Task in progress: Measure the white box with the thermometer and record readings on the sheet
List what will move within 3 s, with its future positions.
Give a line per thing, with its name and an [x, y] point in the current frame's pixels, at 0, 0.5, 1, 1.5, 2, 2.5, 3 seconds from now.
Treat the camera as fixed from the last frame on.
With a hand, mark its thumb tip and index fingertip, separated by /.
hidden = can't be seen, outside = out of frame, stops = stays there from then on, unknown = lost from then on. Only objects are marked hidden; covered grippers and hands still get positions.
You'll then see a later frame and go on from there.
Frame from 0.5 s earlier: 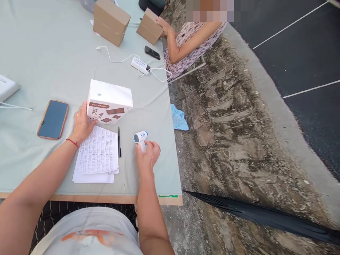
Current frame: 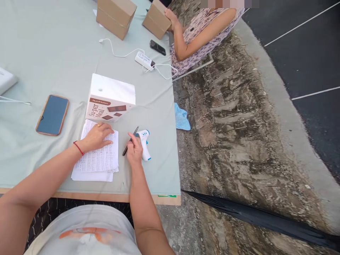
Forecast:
right hand: [129, 142]/[127, 133] [126, 140]/[124, 137] [119, 140]/[120, 141] stops

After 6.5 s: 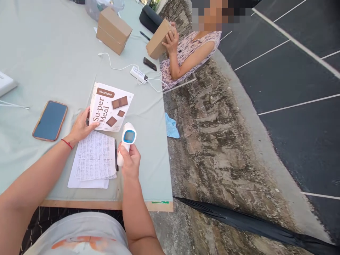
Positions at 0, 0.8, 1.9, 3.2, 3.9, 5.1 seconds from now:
white and blue infrared thermometer: [127, 140] [134, 143] [137, 147] stops
black pen: [116, 154] [116, 154] [125, 158] [128, 155] stops
right hand: [119, 146]/[120, 146] [130, 148]/[137, 144] [119, 149]/[121, 147] [115, 148]/[113, 149] stops

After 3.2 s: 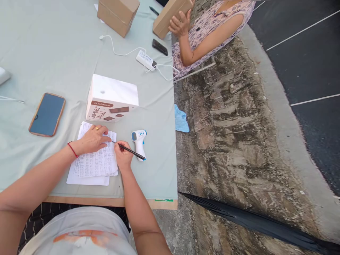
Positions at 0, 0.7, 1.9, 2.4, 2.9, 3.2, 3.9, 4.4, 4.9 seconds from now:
white Super Meal box: [112, 98] [112, 98] [112, 98] [112, 98] [111, 101] [115, 105] [117, 107] [118, 107] [111, 100]
white and blue infrared thermometer: [140, 142] [140, 142] [140, 142] [140, 142] [138, 138] [127, 137] [119, 138] [118, 140] [124, 140]
black pen: [130, 150] [130, 150] [131, 151] [122, 151] stops
left hand: [106, 143]/[108, 142] [105, 143]/[108, 142] [105, 143]/[108, 142] [93, 117]/[86, 115] [97, 118]/[87, 98] [99, 116]/[96, 108] [103, 124]/[98, 110] [104, 127]/[98, 106] [94, 120]/[86, 98]
right hand: [116, 143]/[115, 144] [117, 144]/[116, 145] [117, 143]/[117, 145] [123, 145]/[119, 138] [133, 144]/[142, 140] [123, 145]/[120, 144] [115, 145]/[113, 144] [113, 147]/[111, 146] [117, 146]/[118, 142]

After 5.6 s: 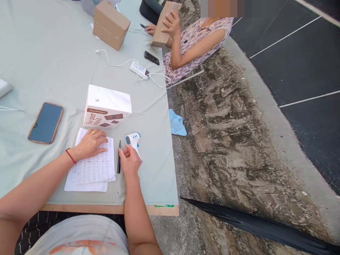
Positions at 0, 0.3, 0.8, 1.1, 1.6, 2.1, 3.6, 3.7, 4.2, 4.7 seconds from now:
black pen: [119, 157] [119, 158] [129, 158] [129, 157] [127, 155] [127, 156] [128, 155] [129, 156] [116, 158] [112, 158]
left hand: [106, 149]/[106, 144] [104, 153]/[106, 145] [103, 153]/[107, 147] [104, 153]/[107, 149] [104, 153]/[107, 149] [103, 153]/[107, 149] [103, 153]/[107, 149] [103, 153]/[107, 149] [96, 133]/[90, 136] [93, 127]/[84, 105]
right hand: [122, 148]/[124, 147] [121, 150]/[119, 145] [123, 149]/[116, 147] [118, 149]/[115, 147] [113, 150]/[111, 150] [113, 150]/[111, 150] [114, 150]/[113, 150] [115, 150]/[113, 151] [122, 151]/[115, 144] [128, 149]/[136, 145]

